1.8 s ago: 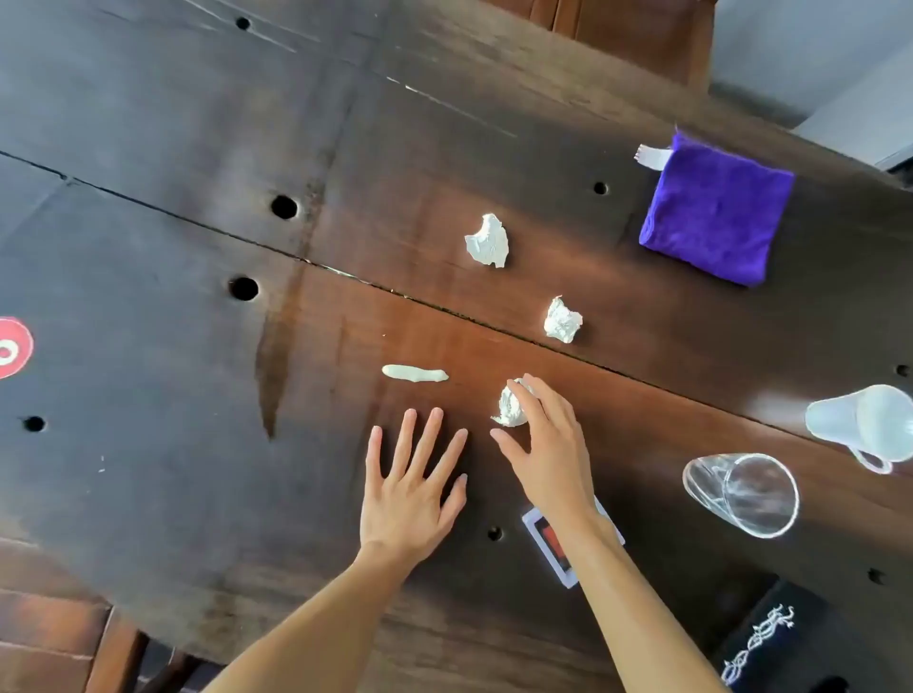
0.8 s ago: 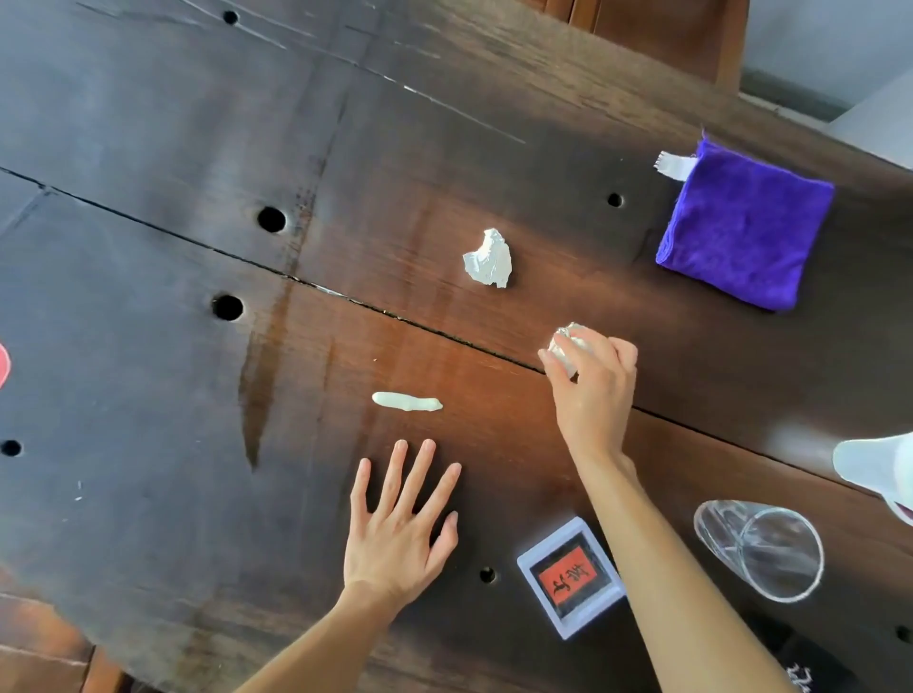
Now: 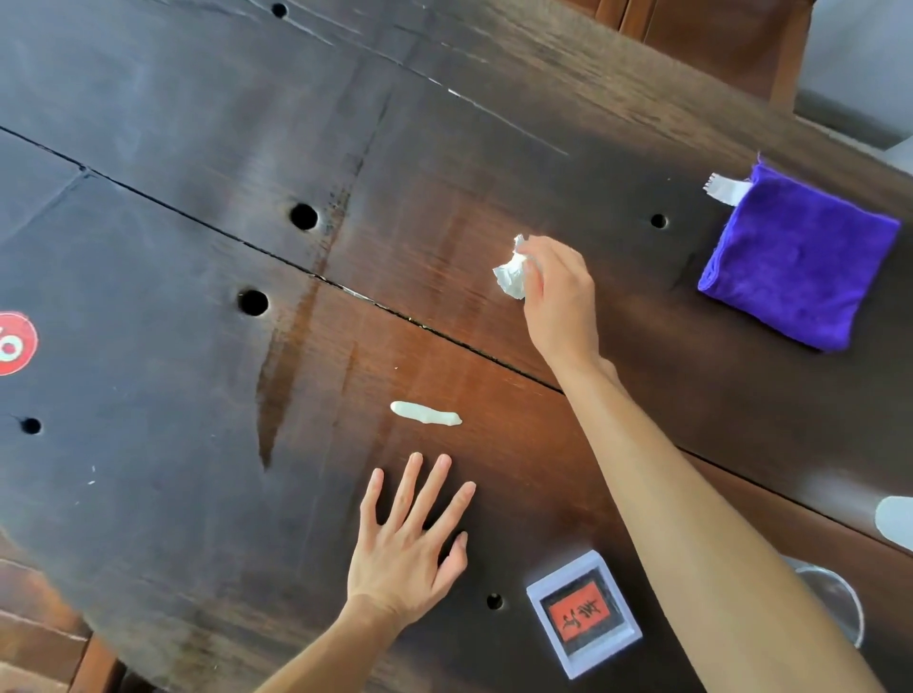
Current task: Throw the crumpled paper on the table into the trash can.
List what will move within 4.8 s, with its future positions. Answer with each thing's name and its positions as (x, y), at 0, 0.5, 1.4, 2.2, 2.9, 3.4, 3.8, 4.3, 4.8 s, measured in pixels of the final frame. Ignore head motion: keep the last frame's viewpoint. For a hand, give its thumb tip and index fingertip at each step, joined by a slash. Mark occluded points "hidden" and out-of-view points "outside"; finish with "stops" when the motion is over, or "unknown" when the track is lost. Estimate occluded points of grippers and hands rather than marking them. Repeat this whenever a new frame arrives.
crumpled white paper: (512, 272) (514, 265) (678, 533) hidden hidden hidden hidden hidden hidden
left hand: (456, 537)/(461, 481) (457, 537)/(462, 481) (454, 535)/(470, 512) outside unknown
right hand: (537, 267)/(522, 252) (520, 278)/(516, 257) (662, 524)/(670, 473) outside unknown

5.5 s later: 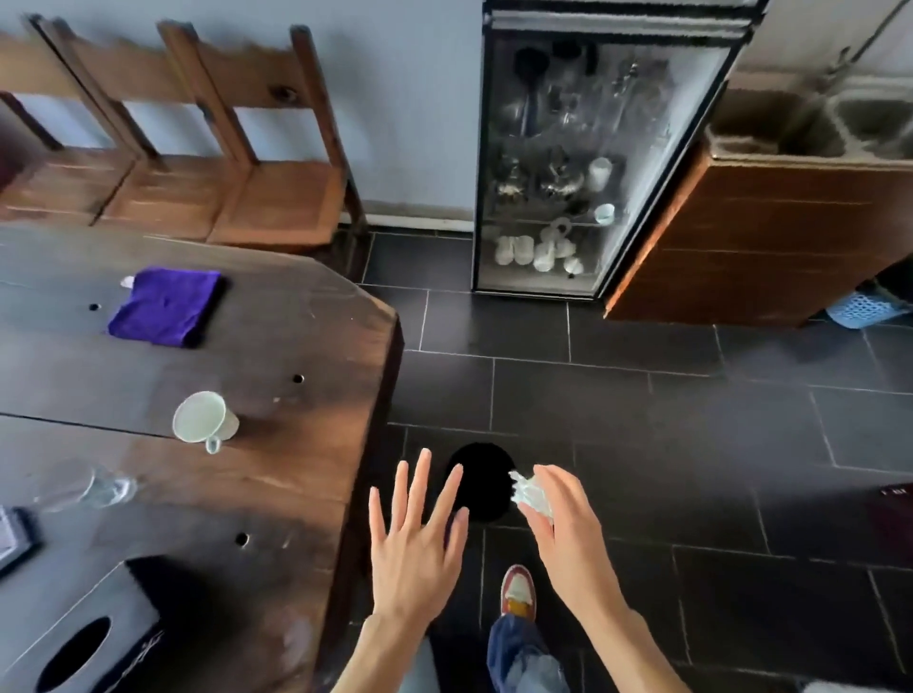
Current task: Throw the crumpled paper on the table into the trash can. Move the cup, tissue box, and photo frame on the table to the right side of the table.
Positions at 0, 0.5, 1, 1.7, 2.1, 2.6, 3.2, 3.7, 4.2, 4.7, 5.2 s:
crumpled white paper: (529, 493) (501, 489) (491, 484) (477, 483) (468, 482) (468, 482) hidden hidden hidden hidden hidden
left hand: (460, 515)/(453, 467) (453, 490)/(449, 461) (455, 488)/(451, 466) (457, 495)/(453, 474) (456, 487)/(451, 466) (460, 474)/(454, 448) (470, 507)/(463, 461) (448, 504)/(440, 451) (418, 584)/(383, 527) outside outside
right hand: (527, 509)/(533, 471) (498, 501)/(502, 480) (489, 496)/(495, 480) (481, 488)/(491, 472) (485, 487)/(496, 472) (497, 472)/(510, 449) (532, 496)/(552, 459) (555, 504)/(570, 446) (517, 551)/(508, 475) outside/(280, 629) outside

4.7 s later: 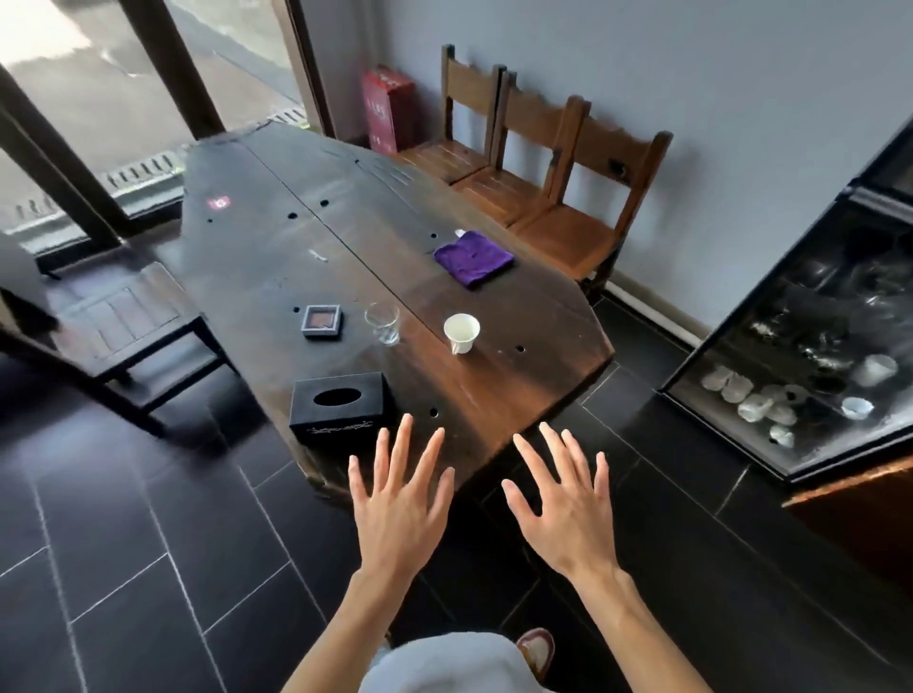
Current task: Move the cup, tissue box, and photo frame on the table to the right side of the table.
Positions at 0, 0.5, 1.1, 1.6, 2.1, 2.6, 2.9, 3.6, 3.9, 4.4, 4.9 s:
white cup with handle: (461, 333) (461, 333) (461, 333) (461, 333) (461, 333) (461, 333) (461, 333) (461, 333) (461, 333) (473, 331) (516, 330)
left hand: (446, 474)/(435, 431) (262, 460)/(257, 419) (226, 380)/(223, 349) (255, 309)/(259, 287) (300, 279)/(312, 267) (365, 283)/(381, 274) (385, 299)/(401, 293) stops
right hand: (511, 482)/(520, 438) (327, 455)/(350, 414) (280, 371)/(301, 341) (294, 302)/(318, 287) (324, 286)/(349, 279) (373, 289)/(399, 284) (395, 303)/(420, 301) (442, 322)/(483, 327) (442, 329)/(489, 331) (454, 329)/(487, 329) (496, 334)/(532, 327)

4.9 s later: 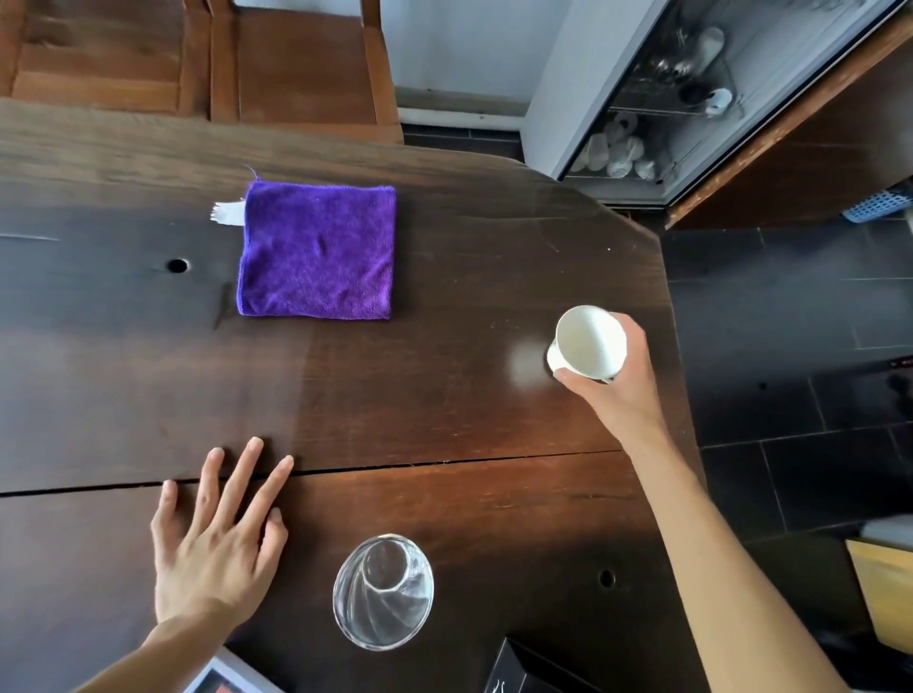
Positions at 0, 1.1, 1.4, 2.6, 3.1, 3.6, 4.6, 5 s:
white cup with handle: (588, 344) (571, 315) (580, 308) (589, 297) stops
clear drinking glass: (384, 590) (384, 590) (384, 590) (384, 590) (384, 590) (386, 586) (609, 546) (609, 547)
right hand: (554, 377)/(604, 316) (536, 335)/(608, 299) (554, 338)/(607, 280) (521, 482)/(569, 391) outside/(419, 540) (344, 645)/(406, 535) (562, 570)/(633, 517) (559, 571)/(640, 520)

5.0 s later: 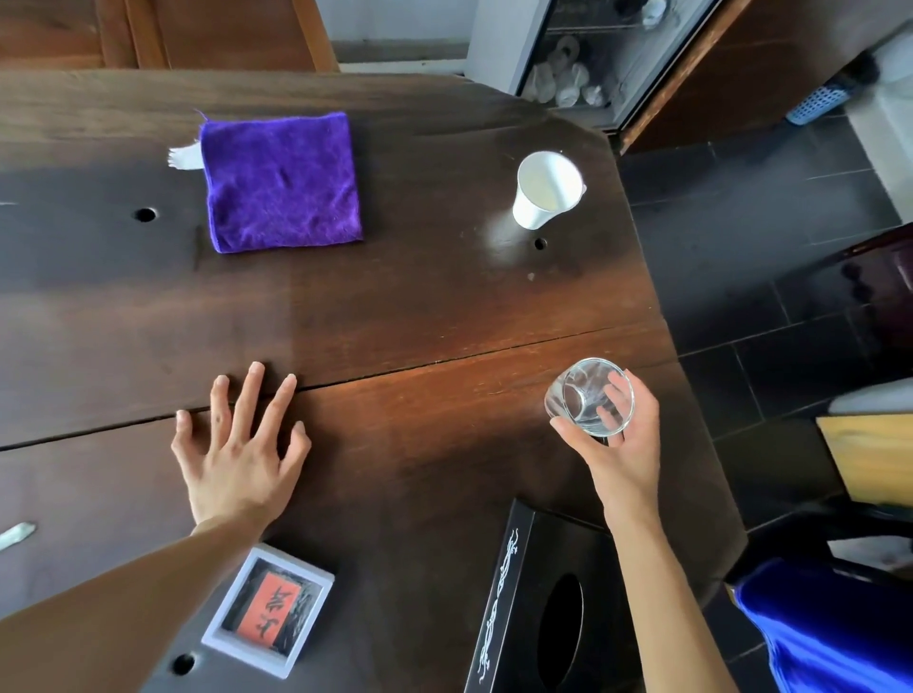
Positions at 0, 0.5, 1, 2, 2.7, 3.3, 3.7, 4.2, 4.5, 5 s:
clear drinking glass: (591, 397) (611, 392) (608, 386) stops
small white photo frame with red card: (270, 610) (270, 610) (270, 610) (270, 610) (372, 530) (448, 356) (465, 296) (464, 294) (462, 289) (458, 266)
right hand: (549, 421)/(615, 369) (575, 414)/(637, 367) (577, 419)/(654, 362) outside/(294, 530) (339, 592)/(392, 493) (406, 378)/(492, 335) (430, 301)/(509, 279) (432, 322)/(504, 286) (431, 315)/(497, 283) (428, 291)/(492, 262)

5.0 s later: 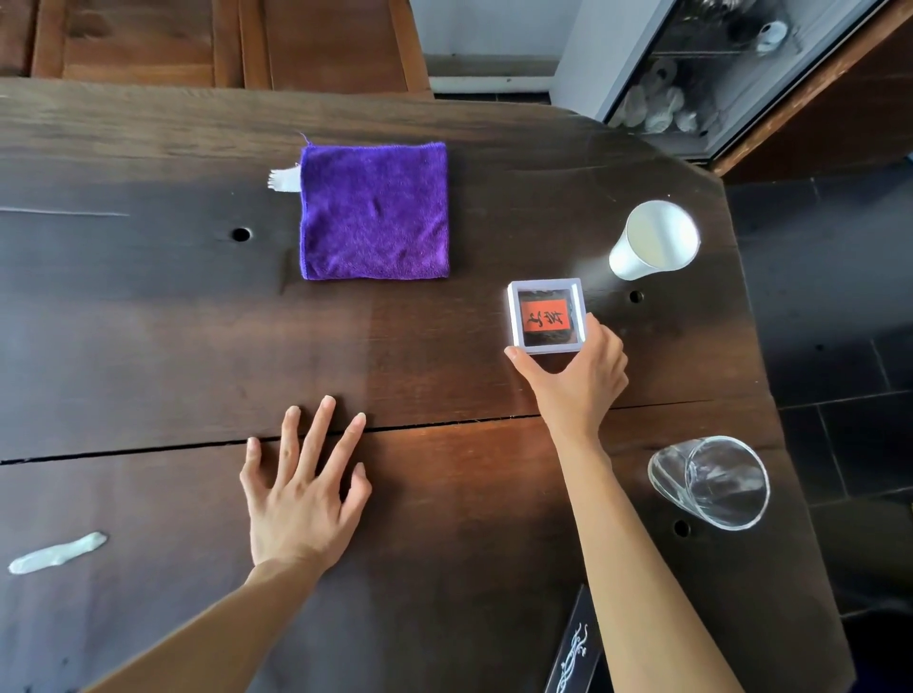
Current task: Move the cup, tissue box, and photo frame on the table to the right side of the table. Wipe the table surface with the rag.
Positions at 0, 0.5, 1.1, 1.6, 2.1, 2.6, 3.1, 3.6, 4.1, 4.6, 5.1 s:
purple rag: (374, 212) (374, 212) (374, 212) (374, 212) (374, 212) (374, 212) (374, 212) (374, 212) (374, 212) (374, 212) (389, 169)
left hand: (352, 469)/(351, 421) (353, 469)/(353, 419) outside/(422, 681) unknown
right hand: (513, 342)/(584, 316) (578, 372)/(616, 342) outside/(719, 545) unknown

